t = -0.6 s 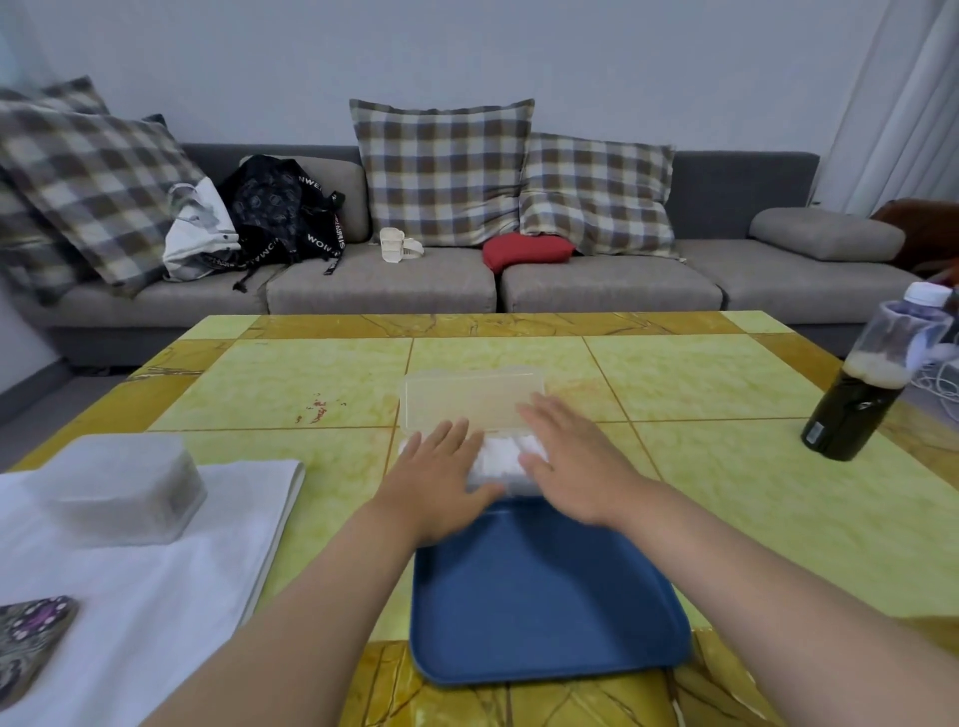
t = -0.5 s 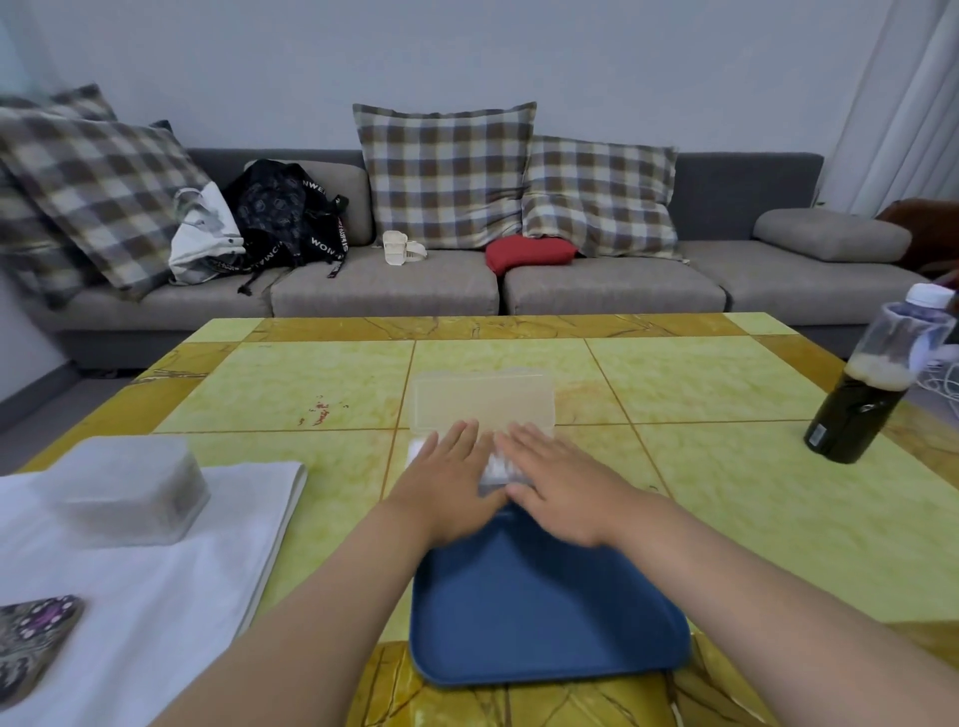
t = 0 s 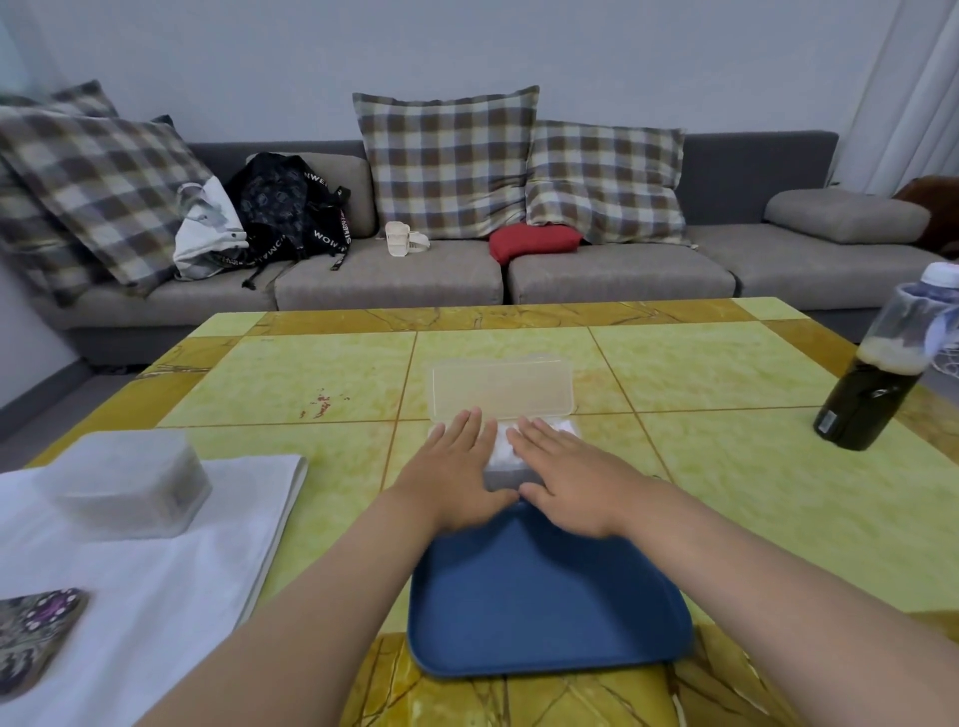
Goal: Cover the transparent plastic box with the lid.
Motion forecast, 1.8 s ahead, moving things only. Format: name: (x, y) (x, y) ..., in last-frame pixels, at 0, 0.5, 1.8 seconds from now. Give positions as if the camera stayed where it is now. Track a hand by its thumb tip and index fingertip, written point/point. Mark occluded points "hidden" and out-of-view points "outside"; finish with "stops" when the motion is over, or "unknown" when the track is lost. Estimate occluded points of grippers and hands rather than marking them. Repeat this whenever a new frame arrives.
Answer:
left hand: (521, 483)/(492, 413) (430, 386)/(420, 379) (469, 463)/(466, 436)
right hand: (519, 479)/(509, 421) (575, 391)/(589, 348) (554, 465)/(542, 426)

